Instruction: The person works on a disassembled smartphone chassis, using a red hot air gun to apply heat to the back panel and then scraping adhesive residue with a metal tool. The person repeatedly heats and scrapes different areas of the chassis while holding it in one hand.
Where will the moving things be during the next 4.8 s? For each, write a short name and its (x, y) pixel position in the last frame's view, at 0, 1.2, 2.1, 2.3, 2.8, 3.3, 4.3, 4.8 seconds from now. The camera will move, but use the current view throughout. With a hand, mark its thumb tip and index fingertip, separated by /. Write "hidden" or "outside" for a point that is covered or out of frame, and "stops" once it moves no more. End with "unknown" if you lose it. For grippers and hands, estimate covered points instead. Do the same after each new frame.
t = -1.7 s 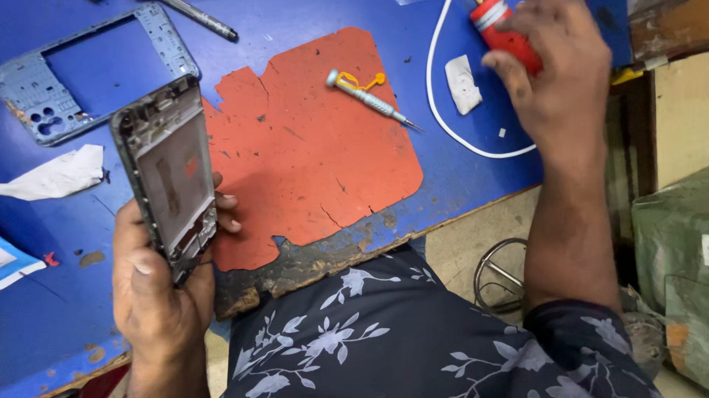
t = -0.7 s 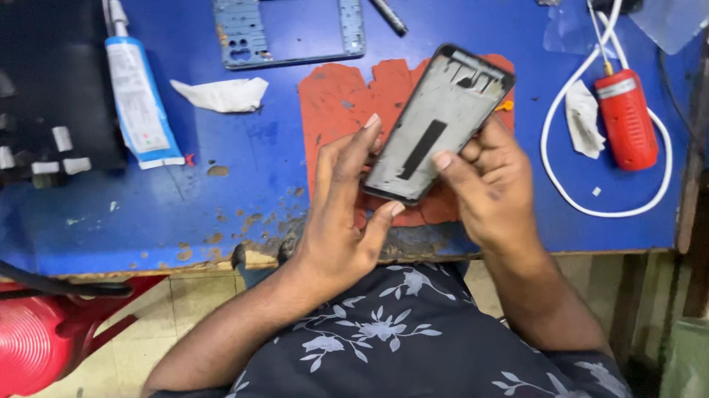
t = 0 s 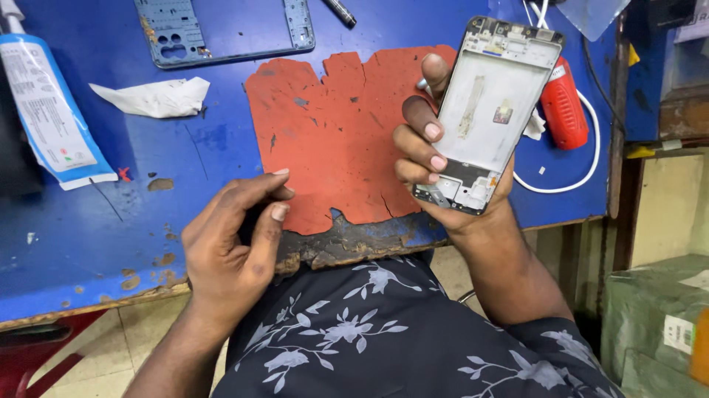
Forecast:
grey smartphone chassis: (487, 116) (376, 172) (378, 161) (375, 162) (364, 152) (368, 147) stops
small metal scraper blade: hidden hidden (385, 143) (371, 143) (319, 139) stops
left hand: (278, 202)/(279, 174) (264, 217)/(284, 189) (335, 212)/(306, 127) (331, 210)/(292, 127) (326, 201)/(305, 158) (326, 194)/(308, 159) stops
right hand: (500, 98)/(434, 80) (368, 163)/(360, 131) (397, 147)/(395, 139) (379, 153)/(393, 146) (331, 143)/(324, 129) (329, 138)/(328, 127) (331, 139)/(323, 129) (328, 143)/(323, 131)

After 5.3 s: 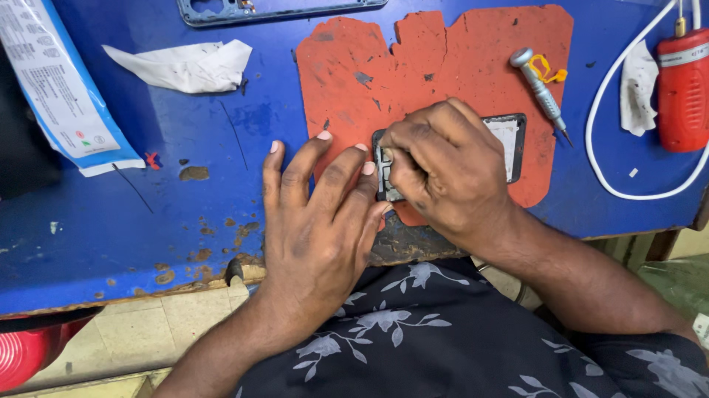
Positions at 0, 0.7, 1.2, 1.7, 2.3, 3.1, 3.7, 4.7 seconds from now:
small metal scraper blade: (382, 148) (383, 138) (382, 145) (382, 150) (380, 162) (380, 169) hidden hidden
left hand: (382, 206)/(368, 167) (383, 206)/(371, 169) (382, 206)/(368, 169) (380, 206)/(362, 149) (380, 205)/(357, 135) (377, 204)/(357, 130) (373, 200)/(356, 130) (373, 210)/(370, 151)
right hand: (396, 150)/(392, 138) (398, 142)/(396, 130) (394, 146)/(393, 134) (395, 153)/(394, 137) (393, 164)/(393, 152) (395, 171)/(393, 156) (396, 192)/(389, 179) (435, 142)/(432, 125)

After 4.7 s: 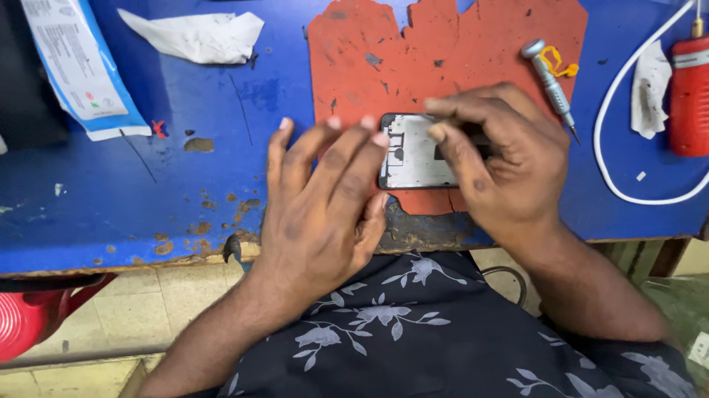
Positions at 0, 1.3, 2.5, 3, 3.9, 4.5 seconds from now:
grey smartphone chassis: (443, 150) (456, 147) (455, 147) (460, 149) (478, 146) (459, 153)
left hand: (379, 197)/(379, 134) (377, 198)/(392, 167) (379, 199)/(391, 170) (386, 199)/(395, 157) (382, 193)/(396, 106) (384, 193)/(378, 104)
right hand: (443, 130)/(441, 112) (402, 144)/(401, 131) (402, 139)/(399, 123) (405, 139)/(404, 120) (403, 170)/(400, 149) (402, 153)/(400, 140)

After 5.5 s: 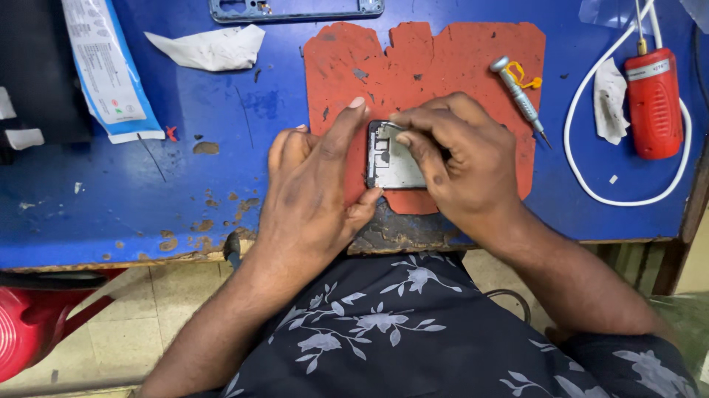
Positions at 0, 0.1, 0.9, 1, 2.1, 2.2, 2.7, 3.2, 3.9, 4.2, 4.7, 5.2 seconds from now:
grey smartphone chassis: (421, 156) (425, 153) (439, 149) (438, 148) (437, 149) (437, 149) (439, 149) (439, 150) (439, 149) (440, 154) (474, 173) (437, 141)
red corded tool with metal tip: (654, 104) (654, 104) (654, 104) (654, 104) (654, 104) (654, 104) (654, 104) (654, 104) (654, 104) (654, 104) (654, 104) (680, 107)
small metal scraper blade: (391, 126) (387, 126) (379, 126) (378, 129) (377, 137) (378, 140) (381, 131) (382, 142) (379, 145) (448, 131) (548, 154) (548, 154)
left hand: (377, 194)/(356, 102) (376, 190)/(358, 109) (379, 192)/(364, 155) (377, 191)/(363, 160) (378, 189)/(363, 166) (378, 189)/(363, 166) (379, 192)/(366, 165) (379, 192)/(367, 165) (378, 192)/(366, 166) (384, 201)/(373, 154) (439, 203)/(487, 130) (418, 175)/(413, 137)
right hand: (406, 135)/(401, 119) (403, 132)/(399, 119) (390, 132)/(390, 119) (386, 134)/(386, 121) (388, 143)/(386, 130) (387, 144)/(386, 132) (392, 137)/(388, 120) (394, 143)/(390, 129) (388, 146)/(386, 133) (450, 134)/(459, 122) (610, 143)/(618, 143) (664, 126)/outside

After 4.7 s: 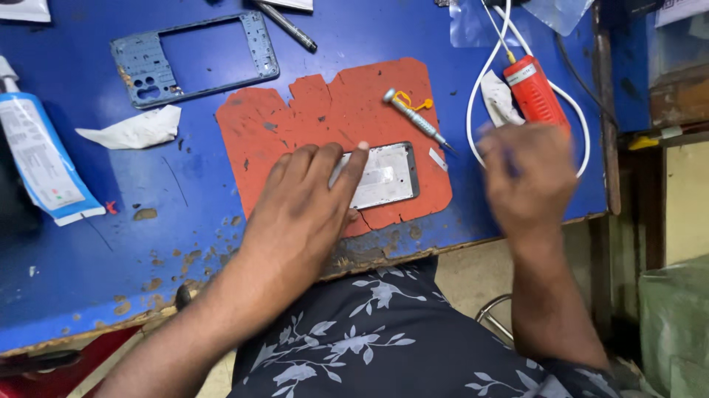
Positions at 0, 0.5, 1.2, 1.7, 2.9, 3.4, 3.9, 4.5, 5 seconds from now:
grey smartphone chassis: (363, 179) (337, 160) (224, 130) (219, 134) (211, 134) (219, 137) (220, 137) (225, 136) (233, 138)
red corded tool with metal tip: (535, 96) (550, 95) (423, 187) (434, 186) (412, 184) (408, 189) (401, 196) (389, 200) (377, 206)
left hand: (346, 211)/(358, 142) (323, 191)/(320, 161) (146, 139)/(217, 95) (142, 140)/(209, 94) (139, 149)/(202, 95) (145, 143)/(212, 100) (146, 144)/(215, 101) (154, 143)/(223, 103) (165, 143)/(230, 108)
right hand: (486, 135)/(490, 133) (540, 113)/(582, 74) (424, 195)/(417, 176) (435, 191)/(427, 178) (406, 194)/(399, 176) (407, 197)/(395, 183) (401, 205)/(389, 189) (393, 204)/(375, 193) (380, 210)/(360, 199)

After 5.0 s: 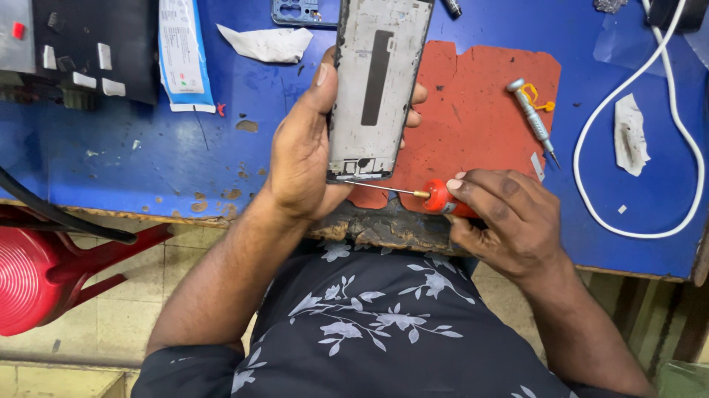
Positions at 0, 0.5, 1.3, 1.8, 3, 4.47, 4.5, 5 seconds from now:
grey smartphone chassis: (374, 83) (367, 76) (255, 42) (267, 36) (291, 49) (309, 91) (307, 93) (317, 96)
red corded tool with metal tip: (459, 201) (449, 200) (429, 225) (431, 231) (459, 223) (446, 231) (451, 231) (445, 226)
left hand: (319, 66)/(380, 54) (308, 71)/(370, 47) (213, 104)/(278, 26) (226, 116)/(292, 25) (247, 114)/(316, 16) (298, 175)/(318, 17) (297, 175)/(317, 17) (305, 182)/(328, 24)
right hand: (463, 205)/(459, 183) (449, 208)/(450, 180) (418, 241)/(438, 200) (418, 246)/(437, 199) (439, 230)/(470, 194) (433, 237)/(455, 206) (435, 237)/(460, 205) (429, 233)/(457, 203)

